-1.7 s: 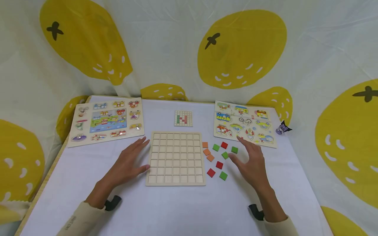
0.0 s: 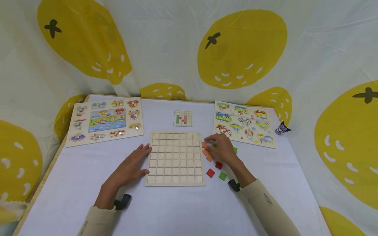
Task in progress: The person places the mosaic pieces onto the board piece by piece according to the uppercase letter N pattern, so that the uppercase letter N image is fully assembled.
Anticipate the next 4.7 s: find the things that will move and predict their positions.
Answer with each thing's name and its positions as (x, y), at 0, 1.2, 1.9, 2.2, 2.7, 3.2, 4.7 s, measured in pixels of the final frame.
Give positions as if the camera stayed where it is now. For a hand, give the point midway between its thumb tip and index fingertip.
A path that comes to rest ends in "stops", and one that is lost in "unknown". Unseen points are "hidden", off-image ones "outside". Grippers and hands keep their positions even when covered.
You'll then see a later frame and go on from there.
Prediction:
orange square tile: (204, 145) (205, 145) (192, 145) (187, 146) (183, 149) stops
right hand: (209, 144) (207, 143) (195, 145) (191, 146) (187, 148) (191, 146) (210, 154)

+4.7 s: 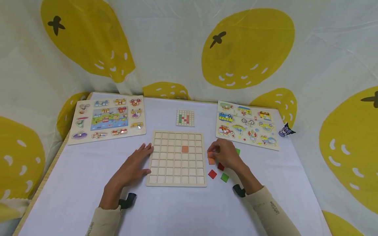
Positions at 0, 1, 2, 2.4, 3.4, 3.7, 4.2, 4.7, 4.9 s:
orange square tile: (210, 155) (190, 157) (184, 157) stops
orange square tile: (211, 161) hidden hidden hidden (211, 160) (212, 161) (211, 162) (208, 162) (204, 163)
right hand: (212, 155) (195, 157) (189, 156) (196, 153) (216, 161) (216, 162) (216, 161) (212, 160) (209, 161)

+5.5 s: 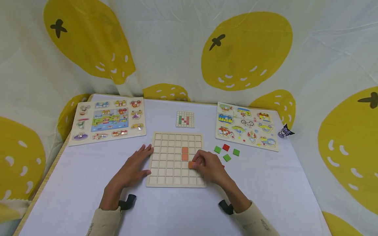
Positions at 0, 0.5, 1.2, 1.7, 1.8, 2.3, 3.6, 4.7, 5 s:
red square tile: (212, 175) (212, 175) (212, 175) (212, 175) (212, 175) (212, 175) (208, 172) (188, 171) (185, 172)
right hand: (196, 165) (191, 164) (190, 165) (199, 162) (203, 163) (215, 172) (212, 173) (193, 170) (191, 172)

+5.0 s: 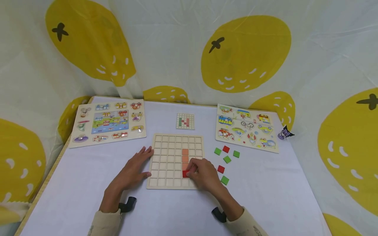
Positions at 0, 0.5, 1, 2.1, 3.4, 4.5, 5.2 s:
red square tile: (221, 169) (221, 169) hidden (220, 170) (199, 169) (177, 166) (177, 166)
right hand: (191, 173) (190, 174) (198, 172) (224, 172) (204, 169) (182, 165) (182, 166)

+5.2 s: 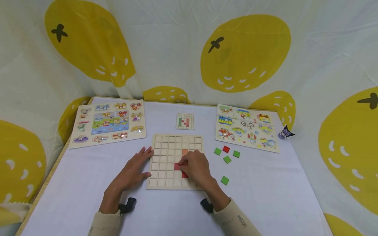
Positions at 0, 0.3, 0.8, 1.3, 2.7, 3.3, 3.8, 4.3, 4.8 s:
red square tile: (226, 149) (226, 149) (226, 149) (226, 149) (211, 152) (192, 155) (179, 159) (173, 158) (171, 159)
right hand: (182, 166) (187, 162) (212, 151) (229, 149) (216, 151) (198, 154) (185, 158) (178, 158) (175, 158)

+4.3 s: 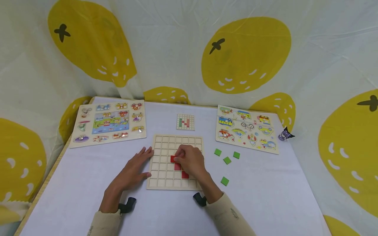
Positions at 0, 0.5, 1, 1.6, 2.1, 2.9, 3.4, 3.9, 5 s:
green square tile: (218, 152) (218, 152) (218, 152) (218, 152) (219, 151) (215, 153) (212, 155) (199, 155) (169, 153)
right hand: (178, 158) (176, 159) (179, 157) (203, 150) (218, 151) (217, 155) (215, 156) (203, 154) (174, 152)

